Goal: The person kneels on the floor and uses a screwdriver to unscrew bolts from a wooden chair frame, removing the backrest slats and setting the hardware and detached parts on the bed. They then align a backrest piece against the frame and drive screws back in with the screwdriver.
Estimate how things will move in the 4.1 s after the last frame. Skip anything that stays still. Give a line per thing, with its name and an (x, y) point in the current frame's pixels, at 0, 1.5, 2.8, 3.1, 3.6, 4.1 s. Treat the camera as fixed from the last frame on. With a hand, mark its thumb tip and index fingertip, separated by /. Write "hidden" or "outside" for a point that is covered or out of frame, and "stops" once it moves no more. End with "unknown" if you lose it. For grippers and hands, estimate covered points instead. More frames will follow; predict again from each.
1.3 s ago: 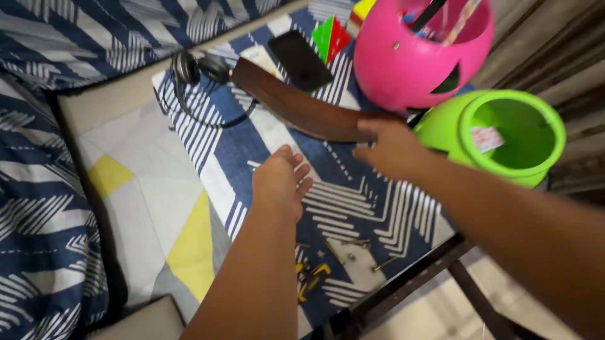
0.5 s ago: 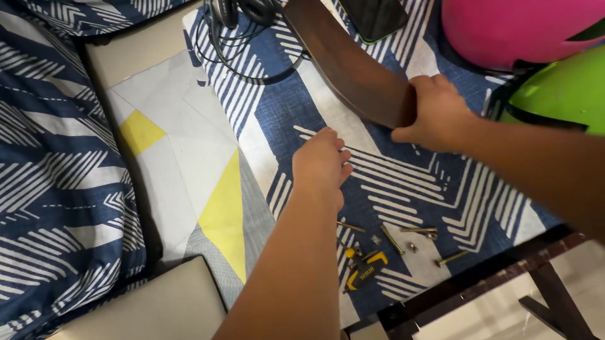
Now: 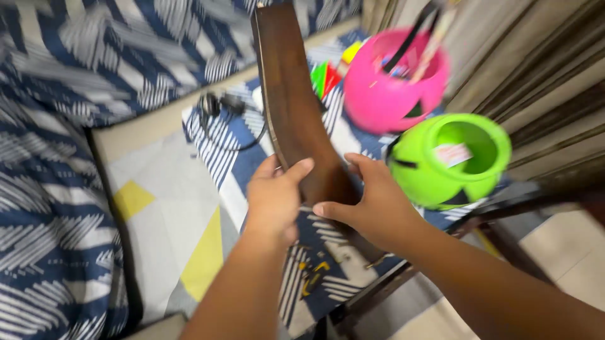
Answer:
curved dark wooden backrest slat: (302, 142) outside outside outside outside outside
left hand: (307, 163)/(302, 150) outside outside outside outside outside

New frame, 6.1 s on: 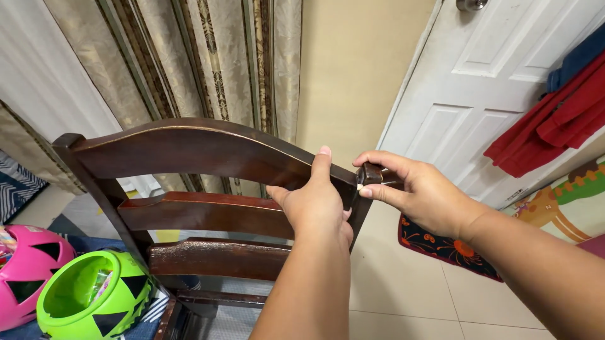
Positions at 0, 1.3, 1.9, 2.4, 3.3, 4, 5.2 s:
curved dark wooden backrest slat: (214, 152) (214, 151) (216, 166) (220, 173) (244, 164) hidden hidden
left hand: (321, 148)/(272, 180) (329, 144)/(297, 177) (316, 162)/(325, 169) (305, 158)/(311, 171) (238, 273)/(246, 271) outside outside
right hand: (364, 192)/(354, 168) (355, 194)/(354, 144) (360, 174)/(350, 156) (379, 155)/(362, 146) (275, 270)/(263, 268) outside outside

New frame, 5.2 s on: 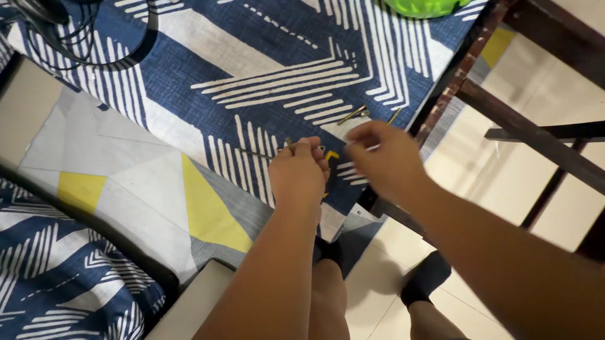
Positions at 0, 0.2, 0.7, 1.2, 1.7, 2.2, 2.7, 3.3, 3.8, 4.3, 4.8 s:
yellow and black T-handle screwdriver: (329, 162) (329, 162) (325, 171) (324, 155) (451, 243) outside outside outside outside outside outside
long brass-colored bolt: (289, 146) (292, 155) (278, 169) (246, 195) (357, 203) (534, 271) outside outside outside outside outside
small silver barrel nut: hidden (354, 131) (303, 171) (269, 192) (390, 211) (600, 280) outside outside outside outside outside
left hand: (307, 139)/(323, 140) (303, 153)/(319, 155) (294, 163)/(311, 161) (261, 182)/(273, 185) (383, 199)/(389, 209) (557, 274)/(564, 270) outside outside outside outside outside
right hand: (350, 149)/(352, 142) (351, 141)/(359, 128) (331, 154)/(343, 140) (329, 148)/(335, 139) (407, 226)/(396, 209) outside/(588, 277) outside outside outside outside outside

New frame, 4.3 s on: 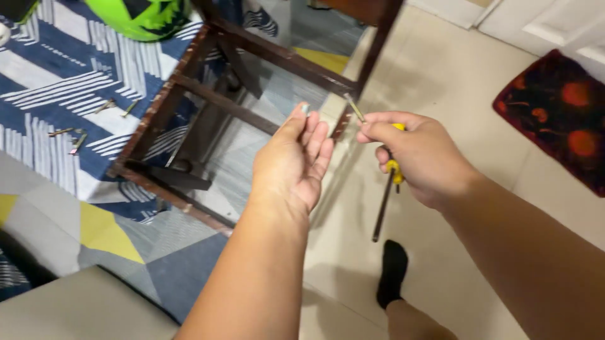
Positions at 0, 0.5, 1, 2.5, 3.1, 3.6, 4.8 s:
yellow and black T-handle screwdriver: (395, 162) (429, 146) (390, 126) (391, 119) (389, 118) (395, 118) (394, 108)
long brass-colored bolt: (355, 109) (408, 108) (376, 106) (371, 96) (369, 96) (377, 97) (369, 99)
small silver barrel nut: (305, 110) (350, 105) (345, 82) (342, 84) (335, 80) (336, 71) (336, 72)
left hand: (302, 113)/(310, 107) (342, 109)/(345, 106) (343, 85)/(333, 69) (344, 83)/(340, 68) (331, 78)/(331, 79) (331, 66)/(333, 73) (334, 68)/(333, 75)
right hand: (371, 128)/(363, 127) (407, 122)/(399, 113) (376, 106)/(371, 101) (377, 98)/(374, 93) (372, 94)/(369, 91) (379, 96)/(379, 91) (377, 90)/(376, 94)

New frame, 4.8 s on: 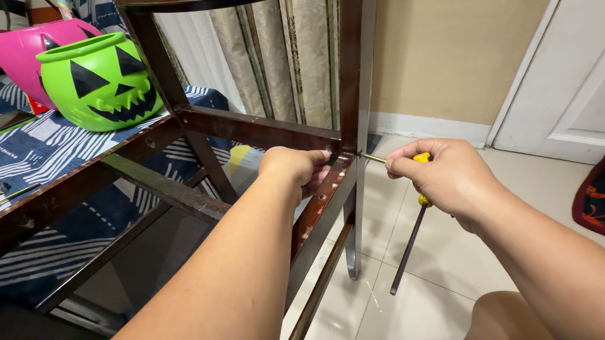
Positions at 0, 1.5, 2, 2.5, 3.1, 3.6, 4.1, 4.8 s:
yellow and black T-handle screwdriver: (424, 189) (400, 199) (390, 200) (392, 206) (412, 192) (495, 193) (487, 185) (493, 185)
long brass-colored bolt: (375, 159) (363, 156) (361, 155) (357, 158) (359, 154) (359, 154) (359, 154) (353, 153)
left hand: (326, 154)/(326, 163) (328, 152)/(321, 173) (328, 152)/(320, 171) (328, 151)/(320, 170) (323, 147)/(313, 164) (395, 157)/(407, 166) (373, 153)/(381, 145) (385, 159)/(394, 152)
right hand: (389, 164)/(391, 173) (369, 149)/(369, 169) (370, 146)/(361, 169) (363, 155)/(368, 166) (397, 144)/(396, 165) (486, 172)/(493, 164) (476, 166)/(480, 163) (509, 150)/(482, 149)

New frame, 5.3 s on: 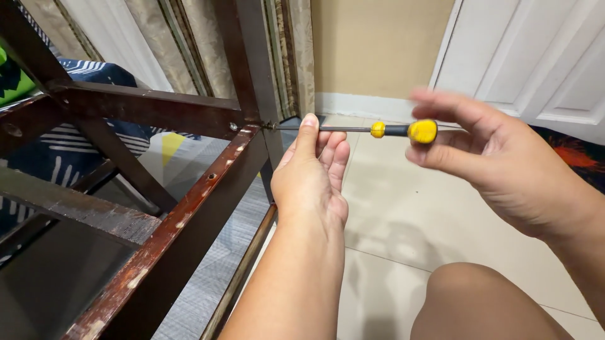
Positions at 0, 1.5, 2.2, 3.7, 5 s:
right hand: (425, 151)/(415, 105) (442, 138)/(427, 126) (442, 178)/(432, 91) (435, 128)/(415, 141) (431, 127)/(411, 145)

